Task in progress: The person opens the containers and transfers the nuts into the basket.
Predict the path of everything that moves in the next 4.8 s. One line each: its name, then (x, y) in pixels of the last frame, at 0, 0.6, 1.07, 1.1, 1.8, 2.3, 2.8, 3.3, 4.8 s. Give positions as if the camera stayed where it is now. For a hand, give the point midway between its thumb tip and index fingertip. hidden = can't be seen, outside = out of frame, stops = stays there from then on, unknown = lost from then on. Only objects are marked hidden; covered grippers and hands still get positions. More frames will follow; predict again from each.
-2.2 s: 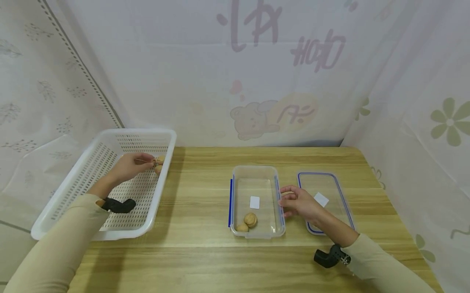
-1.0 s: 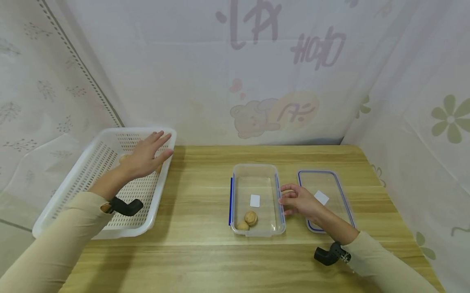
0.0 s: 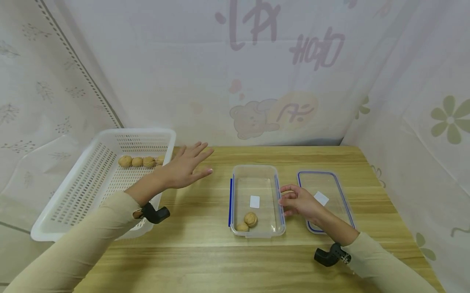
large round walnut: (250, 219) (250, 219) (250, 219) (250, 219) (250, 219) (250, 219) (252, 220) (252, 220) (249, 171)
left hand: (206, 160) (231, 171) (245, 184) (246, 185) (253, 208) (249, 219) (248, 223) (248, 224) (244, 171)

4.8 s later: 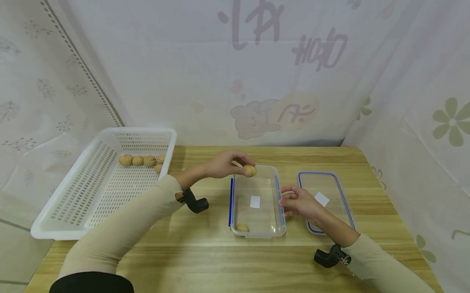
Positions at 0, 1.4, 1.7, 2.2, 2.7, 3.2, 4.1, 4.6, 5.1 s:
large round walnut: (250, 171) (175, 141) (157, 144) (140, 153) (142, 167) (146, 170) stops
left hand: (245, 171) (167, 140) (149, 143) (132, 152) (137, 166) (139, 169) (142, 167) (136, 154) (152, 145)

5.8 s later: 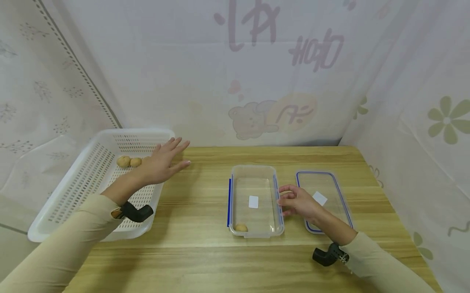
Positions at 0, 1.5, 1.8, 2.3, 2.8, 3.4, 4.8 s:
small walnut: (241, 228) (241, 228) (241, 228) (241, 228) hidden hidden (250, 208)
left hand: (183, 152) (251, 192) (251, 203) (247, 223) (242, 231) (237, 233) (247, 211)

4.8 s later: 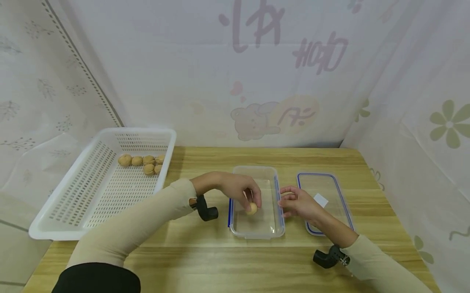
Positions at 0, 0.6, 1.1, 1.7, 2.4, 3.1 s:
small walnut: (251, 208) (228, 177) (195, 159) (152, 154) (137, 165) hidden
left hand: (248, 211) (225, 178) (190, 158) (147, 152) (129, 163) unknown

